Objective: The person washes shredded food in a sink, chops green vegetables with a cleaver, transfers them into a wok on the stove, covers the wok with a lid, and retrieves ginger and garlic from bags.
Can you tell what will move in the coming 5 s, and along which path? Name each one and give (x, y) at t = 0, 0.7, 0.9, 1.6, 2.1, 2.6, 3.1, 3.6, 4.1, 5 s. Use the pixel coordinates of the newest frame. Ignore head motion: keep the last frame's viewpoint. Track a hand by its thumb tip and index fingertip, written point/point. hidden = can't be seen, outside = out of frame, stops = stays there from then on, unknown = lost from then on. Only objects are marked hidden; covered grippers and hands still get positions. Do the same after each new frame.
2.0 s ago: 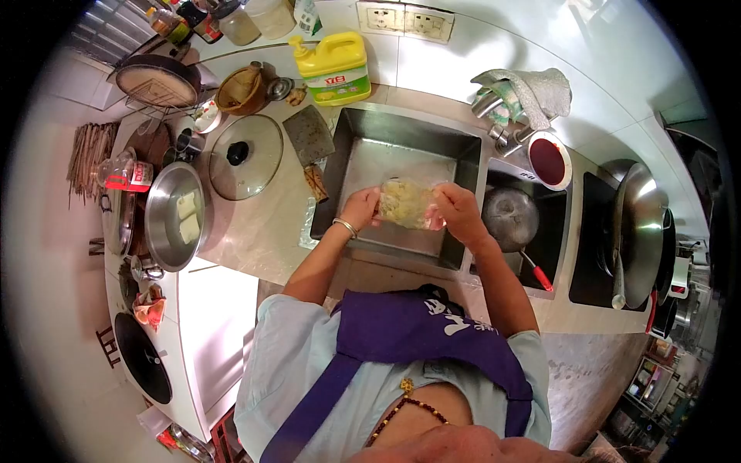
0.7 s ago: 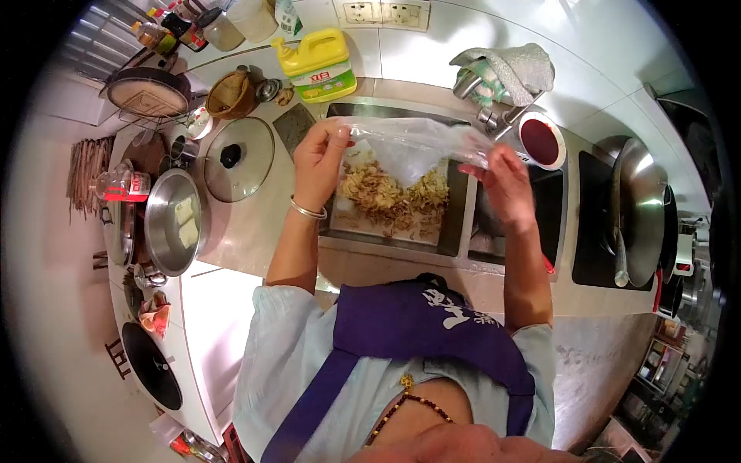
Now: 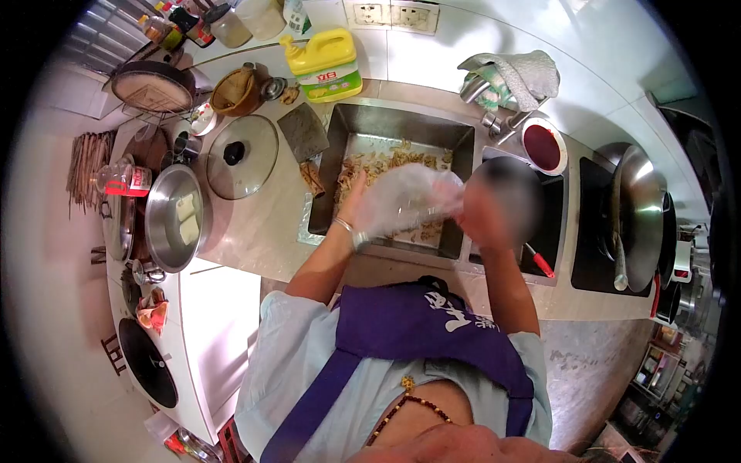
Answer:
clear plastic bag: (405, 197) (379, 190) (323, 192) (258, 219) stops
pale yellow shredded food: (388, 174) (388, 174) (388, 174) (388, 174) (397, 182) (398, 171) (402, 170) (401, 173) (412, 170) (422, 162)
left hand: (366, 172)/(396, 178) (353, 174)/(360, 159) (285, 176)/(292, 166) (350, 160)/(350, 155) (379, 204)/(384, 170) (391, 163)/(394, 172) (408, 157)/(388, 157) (382, 154)/(387, 164) (410, 158)/(412, 161) (419, 136)/(418, 143)
right hand: (472, 191)/(458, 193) (420, 259)/(419, 258) (436, 246)/(437, 244) (445, 110)/(459, 109) (473, 112)/(476, 99) (415, 163)/(417, 149) (410, 155)/(419, 150) (421, 148)/(420, 156) (432, 155)/(436, 154) (445, 136)/(447, 126)

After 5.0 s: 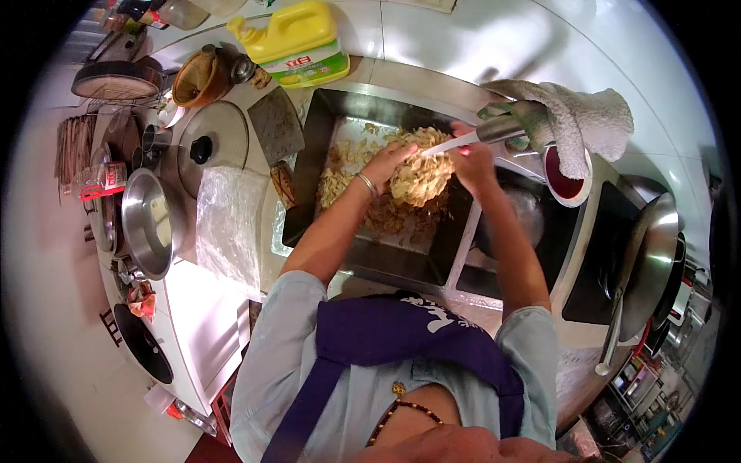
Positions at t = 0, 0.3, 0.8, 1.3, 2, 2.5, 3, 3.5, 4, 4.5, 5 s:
pale yellow shredded food: (417, 176) (399, 181) (390, 186) (395, 180) (391, 176) (395, 182) (387, 184) (391, 173) (393, 175) (394, 167) (393, 173)
left hand: (416, 144)/(416, 146) (385, 152)/(394, 151) (408, 176)/(391, 172) (396, 164)/(386, 154) (397, 158)/(380, 152) (381, 149)/(375, 166) (386, 147)/(386, 152) (415, 173)/(397, 158) (391, 159)/(403, 171) (386, 147)/(400, 156) (406, 162)/(403, 165)
right hand: (450, 144)/(455, 131) (413, 155)/(416, 149) (418, 156)/(422, 153) (418, 154)/(418, 151) (403, 159)/(411, 149) (423, 146)/(417, 152) (394, 170)/(396, 159) (423, 155)/(434, 164) (408, 159)/(412, 155) (391, 168)/(399, 155) (414, 147)/(419, 148)

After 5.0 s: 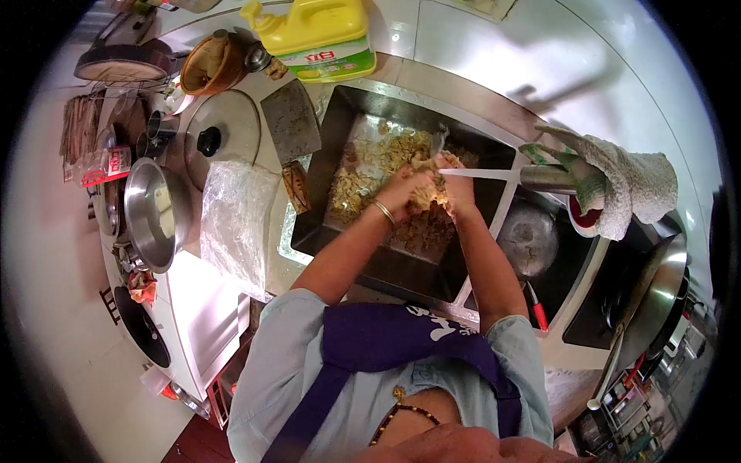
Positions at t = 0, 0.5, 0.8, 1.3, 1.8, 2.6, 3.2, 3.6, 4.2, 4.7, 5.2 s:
pale yellow shredded food: (412, 183) (414, 177) (397, 180) (399, 179) (402, 177) (396, 174) (404, 180) (398, 170) (401, 165) (403, 179) (400, 172)
left hand: (427, 174)/(424, 175) (409, 156)/(418, 158) (415, 150)/(433, 159) (420, 163)/(437, 166) (419, 162)/(433, 163) (410, 165)/(431, 171) (388, 144)/(375, 140) (416, 177)/(419, 172) (397, 145)/(418, 150) (391, 176)/(374, 170) (404, 177)/(406, 177)
right hand: (437, 157)/(441, 157) (417, 165)/(419, 162) (423, 158)/(423, 154) (425, 156)/(428, 149) (418, 169)/(421, 154) (414, 163)/(422, 152) (432, 146)/(444, 145) (400, 160)/(402, 158) (400, 159)/(404, 143) (436, 177)/(453, 172) (401, 184)/(406, 174)

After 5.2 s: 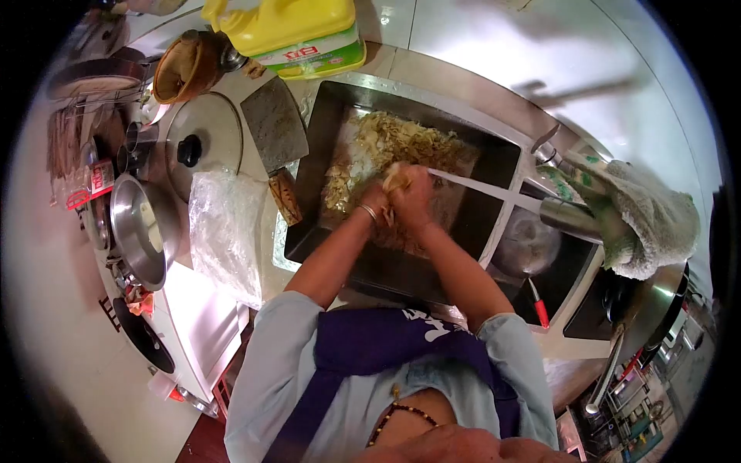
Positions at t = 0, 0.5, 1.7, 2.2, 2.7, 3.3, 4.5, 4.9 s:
left hand: (400, 177)/(402, 174) (406, 165)/(424, 168) (392, 152)/(417, 155) (411, 167)/(432, 169) (394, 157)/(423, 156) (408, 166)/(411, 174) (415, 156)/(420, 165) (420, 167)/(424, 173)
right hand: (397, 185)/(403, 174) (411, 168)/(408, 163) (401, 173)/(407, 149) (412, 165)/(421, 144) (401, 170)/(403, 149) (411, 181)/(409, 170) (438, 171)/(429, 156) (427, 175)/(425, 172)

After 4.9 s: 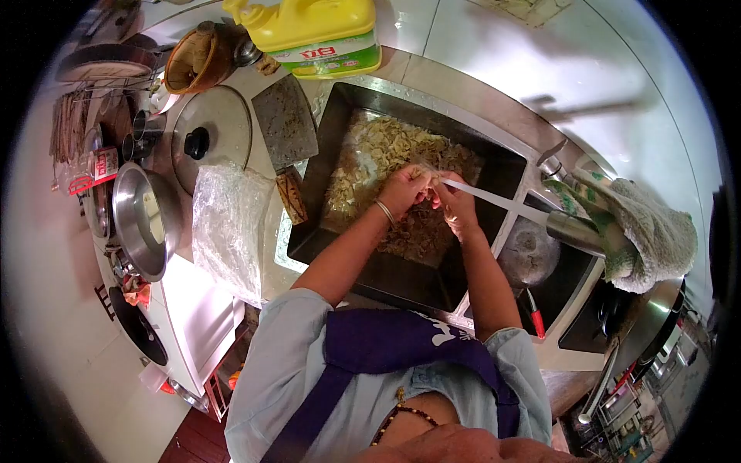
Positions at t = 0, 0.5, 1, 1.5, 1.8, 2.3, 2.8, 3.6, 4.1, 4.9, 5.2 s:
pale yellow shredded food: (403, 171) (393, 172) (406, 187) (404, 183) (411, 172) (403, 170) (413, 173) (402, 202) (400, 199) (406, 191) (403, 198)
left hand: (427, 174)/(431, 179) (424, 184)/(419, 187) (363, 200)/(356, 185) (408, 199)/(407, 207) (416, 163)/(399, 160) (412, 159)/(398, 152) (396, 139)/(382, 128) (412, 176)/(404, 172) (402, 195)/(384, 195) (413, 176)/(410, 149) (391, 224)/(385, 189)
right hand: (434, 182)/(432, 178) (433, 182)/(429, 189) (440, 197)/(448, 189) (410, 200)/(420, 194) (435, 154)/(442, 167) (407, 173)/(413, 163) (448, 160)/(460, 160) (420, 188)/(424, 183) (403, 208)/(419, 200) (428, 173)/(433, 147) (422, 217)/(437, 193)

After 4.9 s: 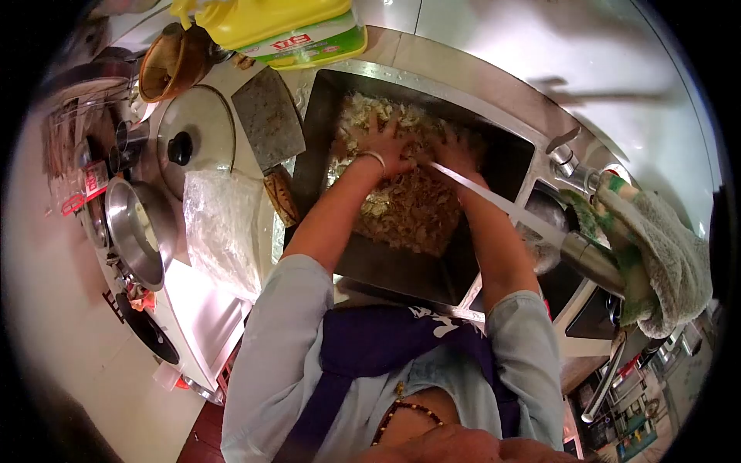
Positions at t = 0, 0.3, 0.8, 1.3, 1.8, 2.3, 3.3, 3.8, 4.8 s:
pale yellow shredded food: (405, 179) (402, 185) (404, 201) (401, 153) (393, 159) stops
chrome faucet lever: (563, 140) (563, 140) (563, 140) (563, 140) (563, 140) (563, 140) (568, 157) (571, 167) (588, 238)
left hand: (411, 164)/(408, 134) (391, 215)/(382, 178) (409, 187)/(414, 202) (384, 133)/(406, 145) (431, 142)/(437, 144) (459, 125)/(465, 132) (449, 185)/(460, 197) (379, 234)/(375, 222) (380, 258)/(372, 242)
right hand: (427, 159)/(432, 131) (424, 205)/(439, 179) (414, 193)/(406, 202) (413, 131)/(424, 139) (440, 143)/(444, 133) (475, 119)/(468, 125) (447, 177)/(452, 168) (552, 165)/(553, 149) (449, 324)/(449, 315)

